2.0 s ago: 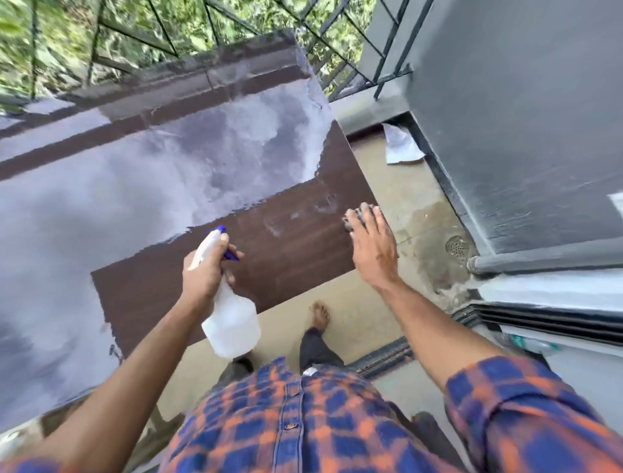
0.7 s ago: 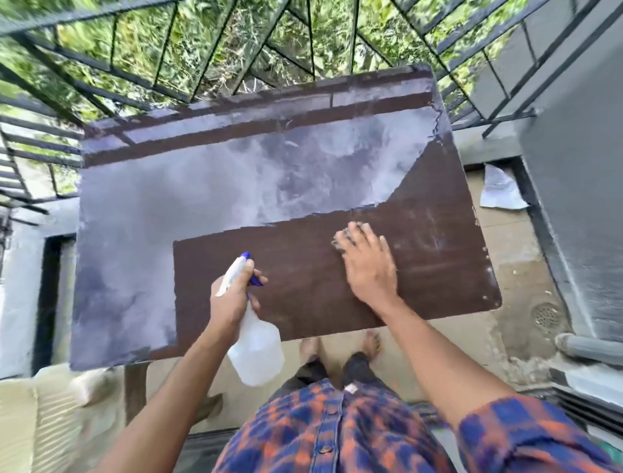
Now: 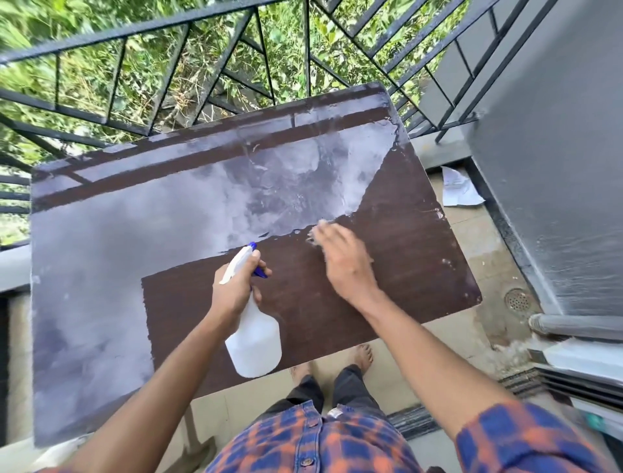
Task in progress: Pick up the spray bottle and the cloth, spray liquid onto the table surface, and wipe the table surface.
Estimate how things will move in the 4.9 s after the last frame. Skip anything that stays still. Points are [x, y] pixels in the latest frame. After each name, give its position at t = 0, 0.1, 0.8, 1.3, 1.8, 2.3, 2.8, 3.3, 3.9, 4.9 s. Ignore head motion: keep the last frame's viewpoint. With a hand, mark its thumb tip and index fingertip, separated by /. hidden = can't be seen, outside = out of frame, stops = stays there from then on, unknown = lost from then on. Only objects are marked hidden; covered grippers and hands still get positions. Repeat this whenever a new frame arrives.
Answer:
white spray bottle with blue nozzle: [251, 324] [245, 321] [249, 315] [243, 338] [241, 362] [266, 359] [285, 347] [296, 339] [286, 345] [196, 417]
black and white checkered cloth: [316, 235] [275, 253] [441, 206] [246, 295] [419, 238] [427, 247] [475, 299] [477, 313] [486, 332] [314, 264]
left hand: [255, 251]/[264, 268] [247, 249]/[256, 266] [245, 245]/[255, 262] [250, 265]/[258, 277] [251, 287]/[259, 302] [285, 285]/[290, 301] [308, 276]/[311, 293] [314, 268]/[320, 285] [302, 273]/[308, 289] [188, 336]/[199, 346]
right hand: [330, 250]/[318, 231] [288, 268]/[272, 254] [453, 221]/[451, 208] [248, 306]/[242, 298] [418, 256]/[421, 234] [438, 260]/[427, 239] [489, 320]/[475, 294] [494, 334]/[471, 311] [496, 348]/[478, 325] [313, 287]/[315, 259]

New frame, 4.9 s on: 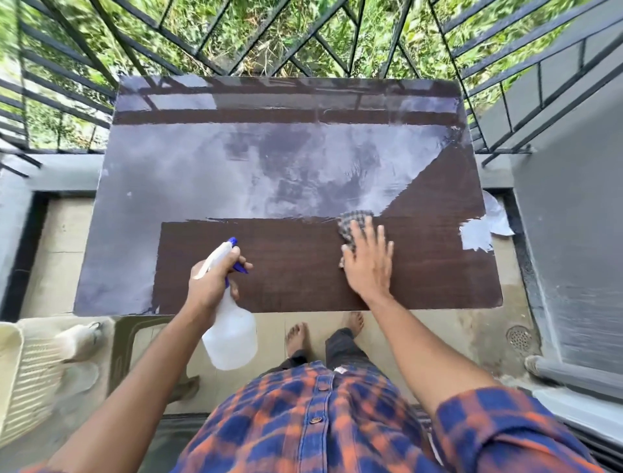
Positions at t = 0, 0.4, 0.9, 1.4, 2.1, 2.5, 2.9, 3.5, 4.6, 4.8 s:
white spray bottle with blue nozzle: [229, 318] [260, 295] [311, 253] [336, 228] [343, 211] [323, 189] [321, 173] [312, 153] [301, 148] [288, 149]
black and white checkered cloth: [354, 228] [289, 234] [454, 192] [336, 176] [346, 170] [429, 112] [361, 144] [397, 81] [327, 70] [283, 67]
left hand: [238, 249]/[246, 260] [269, 227]/[278, 237] [318, 194]/[324, 209] [344, 170]/[345, 187] [342, 154]/[347, 170] [319, 133]/[324, 148] [319, 123]/[326, 132] [306, 104]/[314, 111] [294, 100]/[301, 104] [279, 101]/[287, 107]
right hand: [348, 249]/[356, 224] [291, 261]/[291, 235] [439, 208]/[454, 191] [337, 206]/[331, 184] [349, 196]/[348, 173] [418, 129]/[429, 115] [356, 166]/[360, 147] [389, 99]/[397, 80] [318, 89]/[319, 64] [283, 99]/[277, 69]

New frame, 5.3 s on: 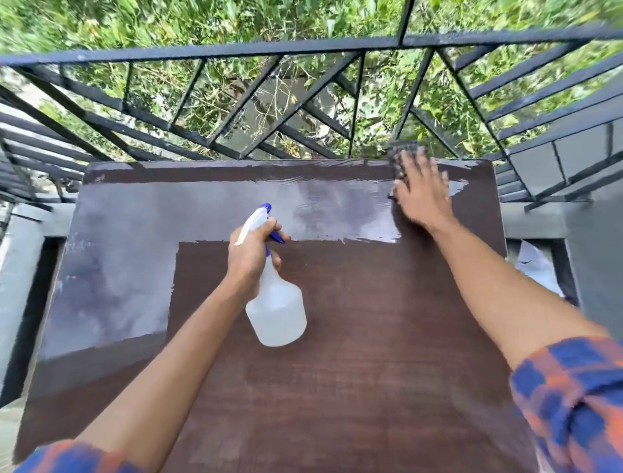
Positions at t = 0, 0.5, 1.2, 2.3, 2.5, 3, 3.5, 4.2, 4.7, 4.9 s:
white spray bottle with blue nozzle: [274, 289] [276, 314] [277, 356] [295, 413] [303, 429] [269, 468] outside outside outside outside
black and white checkered cloth: [405, 158] [432, 214] [463, 254] [314, 352] [455, 321] [395, 366] [323, 418] [443, 466] [268, 436] [190, 421]
left hand: [270, 222]/[279, 232] [279, 244]/[289, 253] [286, 280]/[294, 288] [309, 327]/[317, 335] [313, 344]/[320, 351] [291, 384]/[296, 391] [231, 436]/[238, 446] [206, 461]/[211, 441] [66, 463]/[77, 450] [14, 455]/[28, 445]
right hand: [398, 182]/[408, 154] [405, 239]/[429, 216] [451, 280]/[461, 256] [329, 387]/[313, 355] [448, 352]/[454, 318] [368, 399]/[387, 366] [330, 466]/[324, 423] outside/[436, 469] outside/[266, 442] [169, 471]/[186, 429]

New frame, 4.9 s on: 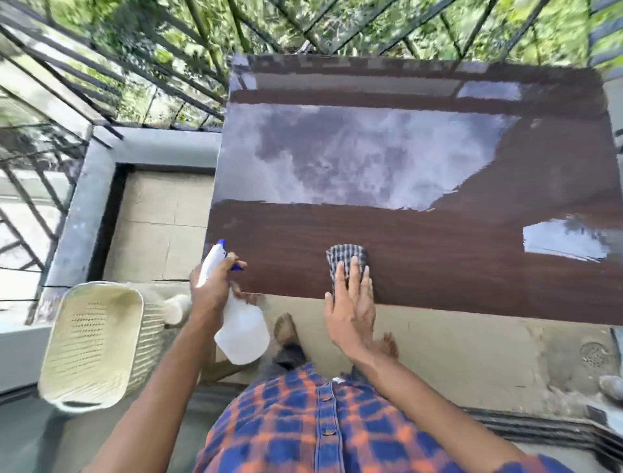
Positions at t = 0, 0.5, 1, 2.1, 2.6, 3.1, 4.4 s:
white spray bottle with blue nozzle: [237, 314] [157, 324] [171, 320] [158, 319] [160, 281] [175, 205] [216, 171]
black and white checkered cloth: [347, 261] [202, 253] [278, 286] [210, 249] [214, 244] [225, 108] [290, 52]
left hand: [233, 255]/[234, 255] [149, 268]/[152, 270] [169, 264]/[169, 263] [156, 263]/[159, 264] [155, 225]/[158, 227] [185, 149]/[182, 140] [223, 121]/[226, 121]
right hand: [329, 300]/[344, 268] [218, 286]/[206, 262] [302, 308]/[281, 292] [239, 259]/[216, 249] [239, 256]/[221, 247] [246, 125]/[230, 113] [297, 65]/[290, 49]

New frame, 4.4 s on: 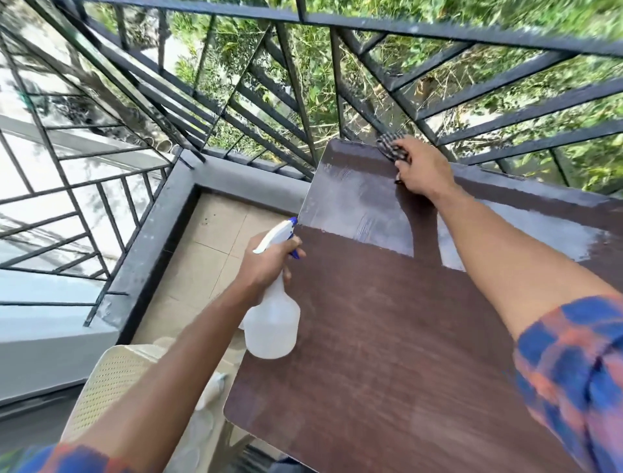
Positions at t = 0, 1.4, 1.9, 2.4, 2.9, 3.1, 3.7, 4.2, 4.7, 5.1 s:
white spray bottle with blue nozzle: [273, 302] [326, 332] [367, 330] [448, 358] [444, 367] [455, 370] [502, 362] [566, 372] [608, 406] [612, 436]
black and white checkered cloth: [393, 147] [404, 351] [494, 199] [479, 298] [587, 203] [540, 241] [614, 213] outside outside outside
left hand: [295, 241]/[298, 239] [363, 273]/[365, 279] [391, 262]/[398, 262] [473, 284]/[475, 280] [467, 292]/[461, 298] [475, 299]/[473, 306] [528, 293]/[532, 296] [597, 303]/[622, 312] outside outside
right hand: [399, 164]/[395, 143] [417, 392]/[405, 363] [507, 231]/[496, 202] [504, 334]/[482, 306] [586, 232]/[585, 203] [546, 278]/[537, 246] [615, 246]/[613, 217] outside outside outside

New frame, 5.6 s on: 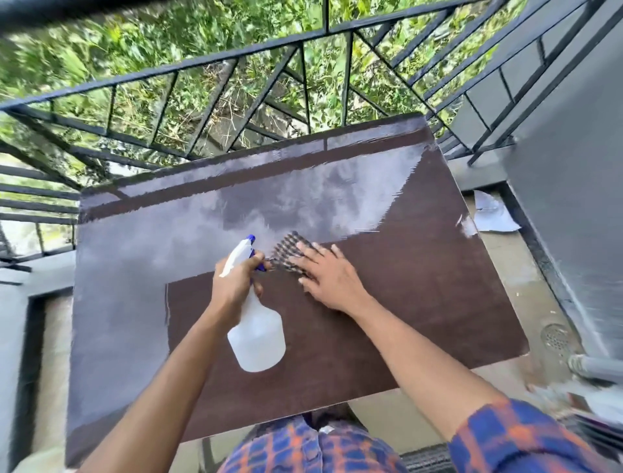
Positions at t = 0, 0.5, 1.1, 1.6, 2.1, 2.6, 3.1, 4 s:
white spray bottle with blue nozzle: [254, 317] [233, 384] [212, 459] [268, 440] [336, 384] [365, 326] [354, 254] [367, 244]
black and white checkered cloth: [290, 252] [452, 267] [324, 339] [491, 323] [484, 314] [472, 256] [426, 154] [447, 189]
left hand: [260, 256]/[262, 251] [235, 318]/[239, 317] [213, 382]/[217, 383] [277, 366]/[279, 372] [344, 316]/[346, 322] [368, 265]/[372, 269] [360, 204]/[364, 203] [383, 196]/[387, 193]
right hand: [303, 282]/[293, 259] [424, 292]/[445, 273] [338, 374]/[330, 346] [478, 362]/[485, 334] [481, 351]/[483, 324] [477, 285]/[474, 262] [427, 180]/[428, 157] [453, 216]/[450, 194]

